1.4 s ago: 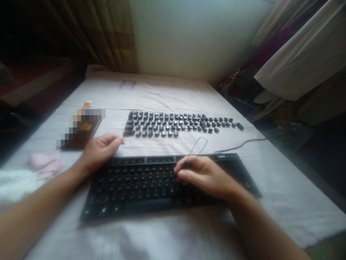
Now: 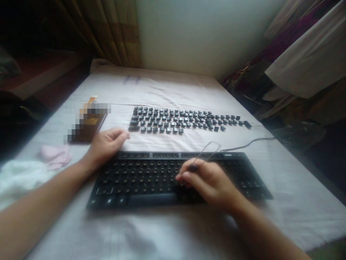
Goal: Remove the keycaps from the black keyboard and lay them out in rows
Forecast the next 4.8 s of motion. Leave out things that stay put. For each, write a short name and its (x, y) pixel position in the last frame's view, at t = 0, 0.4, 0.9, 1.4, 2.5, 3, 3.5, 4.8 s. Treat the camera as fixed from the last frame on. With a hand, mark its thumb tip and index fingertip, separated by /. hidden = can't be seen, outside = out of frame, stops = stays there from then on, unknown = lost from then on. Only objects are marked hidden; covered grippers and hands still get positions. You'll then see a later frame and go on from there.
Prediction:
wire keycap puller: (192, 168) (202, 156) (201, 175) (207, 172) hidden hidden hidden (208, 152)
small black keycap: (179, 184) (180, 171) (168, 174) (167, 176) (191, 139) (189, 130) stops
left hand: (129, 135)/(127, 141) (131, 138)/(130, 140) (168, 187)/(169, 174) (168, 182)/(168, 177) (144, 152)/(149, 145) unknown
right hand: (183, 172)/(182, 175) (189, 160)/(187, 161) (187, 177)/(180, 175) (194, 171)/(185, 169) (193, 143)/(190, 139) (187, 133)/(185, 129) (188, 133)/(186, 128) (201, 162)/(199, 159)

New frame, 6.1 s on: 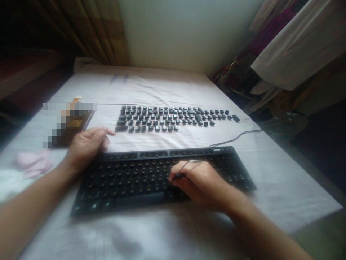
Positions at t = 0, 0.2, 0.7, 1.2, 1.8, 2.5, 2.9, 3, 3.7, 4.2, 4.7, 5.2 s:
wire keycap puller: (179, 176) (180, 172) (183, 160) (190, 153) (192, 165) (184, 183) (185, 184) (187, 184) (183, 200) hidden hidden hidden
small black keycap: hidden hidden (174, 183) (176, 173) (165, 172) (155, 180) (155, 177) (156, 177) (156, 178) (189, 133) (182, 128) (184, 127)
left hand: (108, 130)/(112, 136) (107, 130)/(112, 136) (108, 130)/(113, 137) (109, 133)/(112, 136) (153, 183)/(157, 171) (153, 188)/(157, 183) (154, 186)/(156, 182) (154, 185)/(156, 181) (154, 186)/(156, 179) (135, 162)/(141, 161) (136, 165)/(142, 165) (135, 164)/(142, 165)
right hand: (175, 179)/(171, 183) (175, 177)/(173, 180) (176, 164)/(176, 165) (180, 160)/(180, 159) (181, 170)/(175, 167) (173, 184)/(166, 182) (172, 183)/(166, 184) (174, 181)/(168, 183) (161, 181)/(156, 177) (192, 136)/(190, 132) (182, 129)/(182, 126) (183, 129)/(182, 126)

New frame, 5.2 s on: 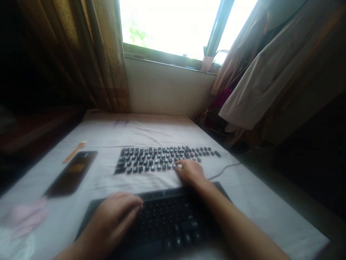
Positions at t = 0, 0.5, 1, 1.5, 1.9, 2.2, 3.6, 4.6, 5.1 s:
wire keycap puller: hidden hidden (203, 168) (196, 185) (189, 192) (185, 194) (185, 215) (202, 207) (185, 256)
small black keycap: hidden hidden hidden hidden hidden hidden (174, 226) (177, 208) (155, 233)
left hand: (137, 207)/(142, 208) (134, 205)/(140, 203) (122, 192)/(123, 187) (123, 189)/(120, 189) (122, 189)/(118, 189) (122, 189)/(119, 190) (123, 189)/(121, 193) (138, 213)/(140, 209) (159, 241)/(162, 239)
right hand: (176, 168)/(175, 164) (180, 165)/(181, 162) (196, 166)/(196, 166) (190, 170)/(187, 187) (183, 196)/(181, 198) (180, 205)/(178, 206) (181, 220)/(177, 223) (189, 207)/(187, 206) (166, 246)/(159, 248)

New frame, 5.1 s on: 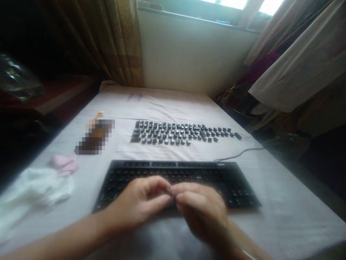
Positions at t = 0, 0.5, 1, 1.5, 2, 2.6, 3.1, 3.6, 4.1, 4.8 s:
wire keycap puller: (199, 214) (189, 195) hidden hidden hidden hidden (261, 144) (232, 153) (226, 151) (240, 148)
small black keycap: (169, 191) (171, 191) (169, 183) (197, 141) stops
left hand: (172, 199)/(174, 198) (171, 197)/(170, 193) (167, 193)/(171, 180) (154, 174)/(158, 170) (153, 173)/(158, 171) (150, 170)/(153, 166) (149, 173)/(154, 163) (145, 158)/(143, 159) (145, 162)/(141, 160) (152, 161)/(147, 164)
right hand: (180, 203)/(174, 203) (185, 189)/(178, 185) (177, 184)/(170, 181) (198, 144)/(195, 141) (195, 143)/(192, 139) (199, 140)/(197, 137) (255, 131)/(243, 142) (239, 135)/(224, 150) (218, 153)/(217, 151) (232, 147)/(233, 145)

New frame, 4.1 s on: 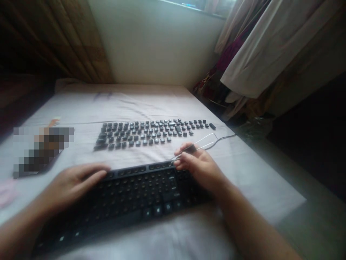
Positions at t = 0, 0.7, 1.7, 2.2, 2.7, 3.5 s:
wire keycap puller: (189, 150) (206, 144) (205, 146) (197, 151) (213, 142) (205, 148)
left hand: (106, 175)/(108, 171) (114, 172)/(114, 175) (113, 170)/(110, 173) (113, 171)/(109, 174) (115, 171)/(112, 177) (115, 169)/(112, 176)
right hand: (181, 154)/(182, 150) (197, 144)/(200, 141) (194, 145)/(196, 143) (188, 154)/(192, 150) (203, 141)/(207, 139) (191, 151)/(197, 146)

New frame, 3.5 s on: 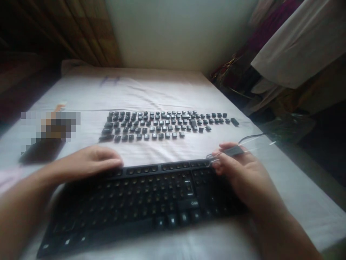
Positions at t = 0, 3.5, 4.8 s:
wire keycap puller: (234, 151) (223, 182) (214, 212)
left hand: (120, 164)/(117, 171) (114, 146)/(118, 163) (119, 155)/(118, 162)
right hand: (214, 153)/(220, 147) (208, 193)/(209, 183) (195, 206)/(191, 203)

